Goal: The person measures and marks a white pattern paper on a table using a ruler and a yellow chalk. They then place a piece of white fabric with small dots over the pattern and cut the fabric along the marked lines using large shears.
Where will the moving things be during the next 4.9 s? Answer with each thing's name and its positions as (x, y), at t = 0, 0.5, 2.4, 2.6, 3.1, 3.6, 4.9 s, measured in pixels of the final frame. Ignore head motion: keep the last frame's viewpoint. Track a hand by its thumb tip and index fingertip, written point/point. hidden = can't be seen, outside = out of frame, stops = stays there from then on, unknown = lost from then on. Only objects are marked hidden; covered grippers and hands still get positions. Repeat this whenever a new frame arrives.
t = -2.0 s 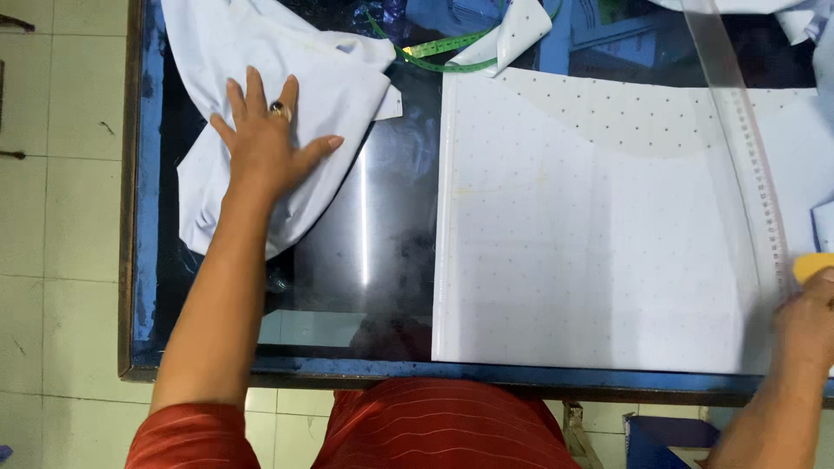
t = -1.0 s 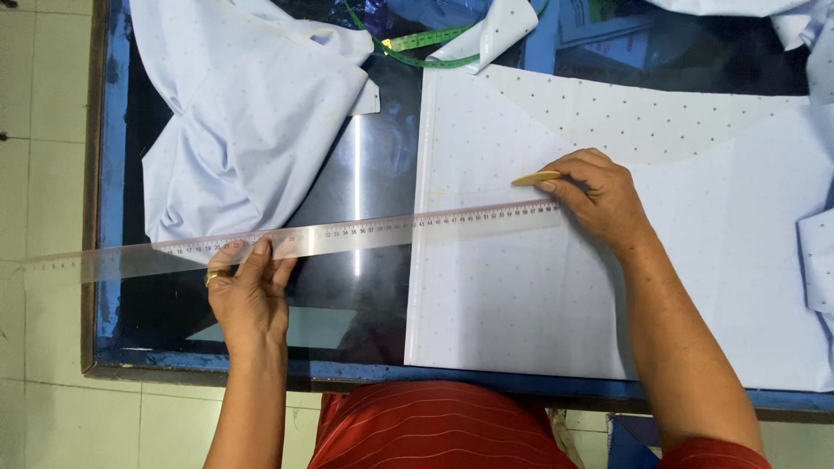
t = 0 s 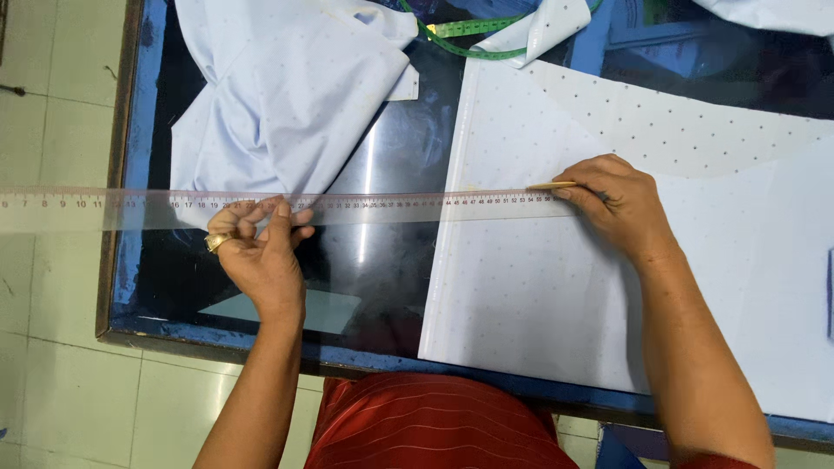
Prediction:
long clear plastic ruler: (293, 210) (278, 190) (733, 197) (732, 201) (724, 263) stops
yellow tailor's chalk: (551, 186) (510, 187) (708, 312) stops
white dotted cut fabric piece: (287, 98) (287, 98) (282, 87) (257, 87) (260, 80) (95, 103) (248, 17)
white dotted cut fabric piece: hidden hidden hidden (160, 192) (310, 274) (275, 271) (288, 414)
left hand: (282, 209)/(246, 217) (280, 191)/(248, 196) (233, 117)/(212, 131) (274, 252)/(251, 250) (291, 189)/(288, 164) outside unknown
right hand: (556, 190)/(553, 188) (514, 191)/(511, 189) (714, 316)/(705, 310) (710, 312)/(714, 316) (576, 284)/(590, 271) (377, 283)/(421, 246) (652, 121)/(661, 98)

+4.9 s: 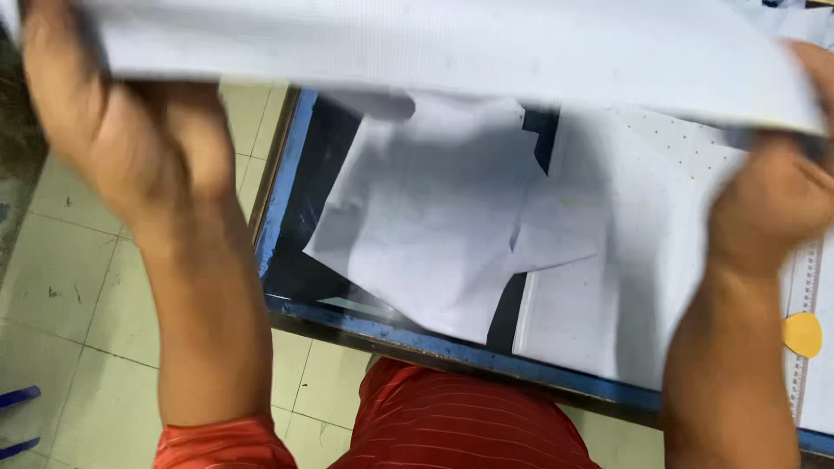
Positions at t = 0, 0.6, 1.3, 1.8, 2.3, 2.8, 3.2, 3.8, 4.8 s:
white dotted cut fabric piece: (424, 52) (493, 236) (349, 139) (502, 260) (464, 288) (465, 251) (501, 266) (443, 261) (494, 279)
right hand: (760, 124)/(770, 103) (663, 327)/(645, 308) (432, 330)/(431, 280) (586, 336)/(564, 260) (589, 405)/(591, 399) (640, 365)/(648, 352) (651, 362)/(648, 361) outside (678, 357)/(678, 347)

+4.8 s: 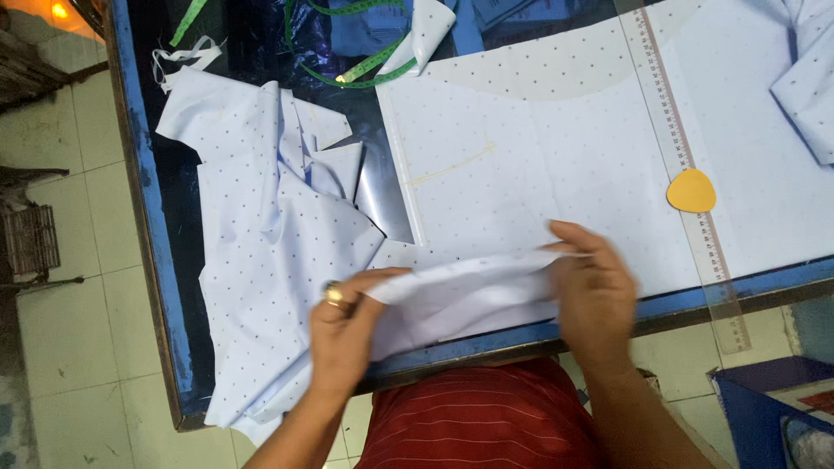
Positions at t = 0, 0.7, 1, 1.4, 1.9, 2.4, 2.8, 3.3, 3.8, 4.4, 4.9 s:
long clear plastic ruler: (676, 150) (676, 150) (676, 150) (676, 150) (676, 150) (676, 150) (676, 150) (676, 150) (676, 150) (676, 150) (574, 190)
yellow tailor's chalk: (691, 191) (691, 191) (691, 191) (691, 191) (691, 191) (691, 191) (692, 185) (581, 252) (563, 266) (771, 274) (715, 311)
white dotted cut fabric piece: (352, 293) (369, 249) (355, 244) (356, 244) (352, 241) (374, 244) (375, 248) (373, 254) (373, 254) (365, 257) (316, 245)
left hand: (388, 296)/(398, 289) (456, 175)/(431, 182) (452, 188)/(427, 191) (453, 184)/(430, 188) (452, 183)/(428, 187) (520, 263)/(517, 265) (520, 272)/(534, 265) (522, 274)/(539, 265) (522, 273)/(538, 266) (447, 288)/(458, 266) (313, 157)/(311, 132)
right hand: (542, 282)/(537, 273) (518, 280)/(572, 240) (504, 308)/(503, 291) (507, 301)/(508, 286) (507, 299)/(508, 284) (512, 291)/(510, 282) (676, 209)/(725, 190) (580, 259)/(577, 253) (577, 268)/(566, 266) (769, 278)/(785, 273) (697, 317)/(714, 312)

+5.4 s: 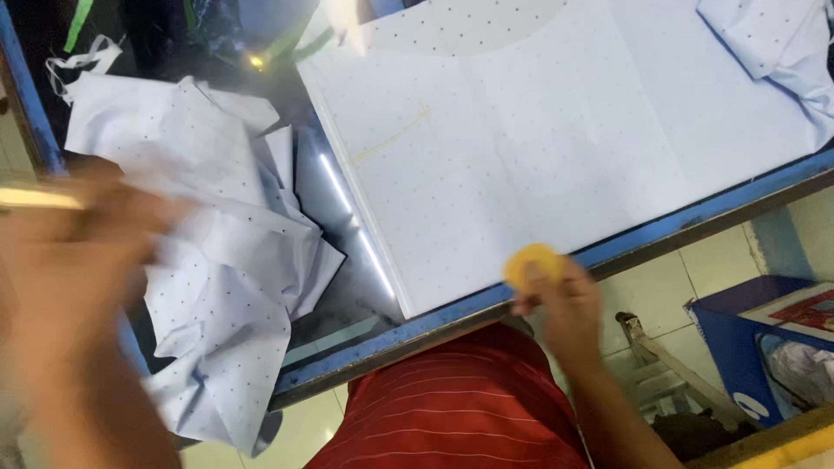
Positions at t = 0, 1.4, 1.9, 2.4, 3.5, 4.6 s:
long clear plastic ruler: (410, 130) (264, 297) (264, 298) (274, 213) (473, 257) (484, 233)
yellow tailor's chalk: (534, 267) (496, 229) (491, 234) (641, 290) (532, 274) (569, 326)
left hand: (215, 227)/(195, 202) (370, 260)/(350, 253) (370, 259)/(349, 255) (129, 18)/(179, 18) (484, 279)/(473, 232) (466, 252)/(457, 217)
right hand: (535, 274)/(530, 278) (494, 238)/(502, 248) (488, 240)/(499, 250) (620, 300)/(628, 293) (528, 284)/(539, 291) (574, 342)/(568, 325)

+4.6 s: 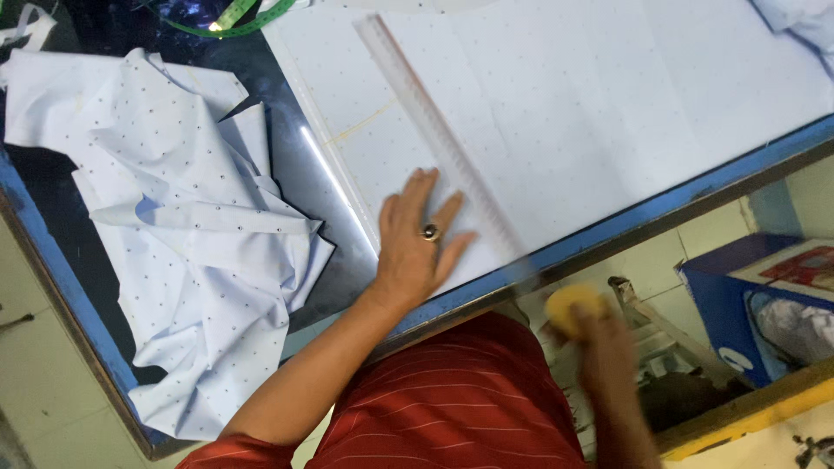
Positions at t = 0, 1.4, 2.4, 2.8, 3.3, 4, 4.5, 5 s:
long clear plastic ruler: (485, 215) (603, 112) (603, 112) (603, 112) (554, 69) outside stops
yellow tailor's chalk: (575, 309) (526, 206) (516, 228) (520, 254) (707, 203) (695, 56) (678, 70) (678, 70)
left hand: (469, 240)/(457, 203) (486, 198)/(495, 205) (479, 237)/(479, 244) (477, 238)/(476, 243) (467, 262)/(440, 198) (485, 237)/(464, 186) (576, 199)/(546, 127) (586, 205)/(555, 136)
right hand: (580, 325)/(572, 306) (531, 209)/(542, 194) (516, 229)/(513, 209) (522, 251)/(506, 237) (726, 205)/(721, 211) (697, 62)/(703, 61) outside outside

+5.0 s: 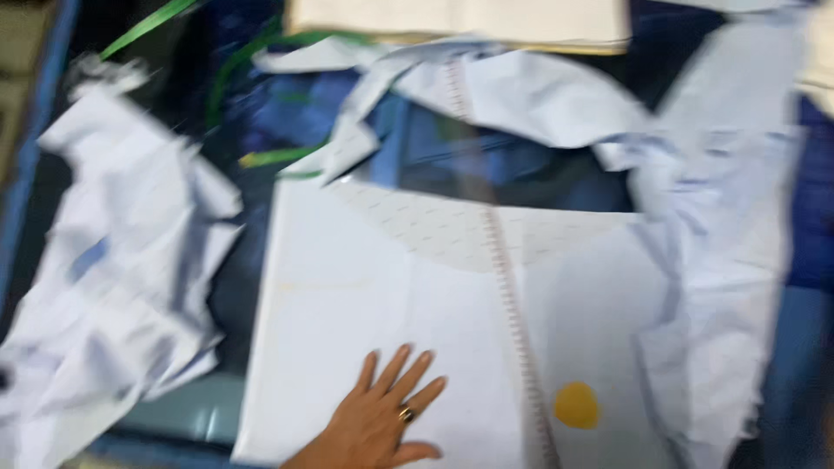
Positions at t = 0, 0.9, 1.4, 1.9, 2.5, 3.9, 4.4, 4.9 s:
large dark tailor's shears: (768, 388) (446, 453) outside outside outside (300, 424) outside outside
narrow white fabric strip: hidden hidden hidden hidden hidden hidden (220, 345) (235, 273)
left hand: (438, 461)/(445, 387) outside outside (230, 460)/(234, 448) (228, 461)/(229, 461) (221, 457)/(231, 460) (165, 324)/(174, 318) outside/(327, 454)
right hand: (794, 91)/outside outside outside unknown

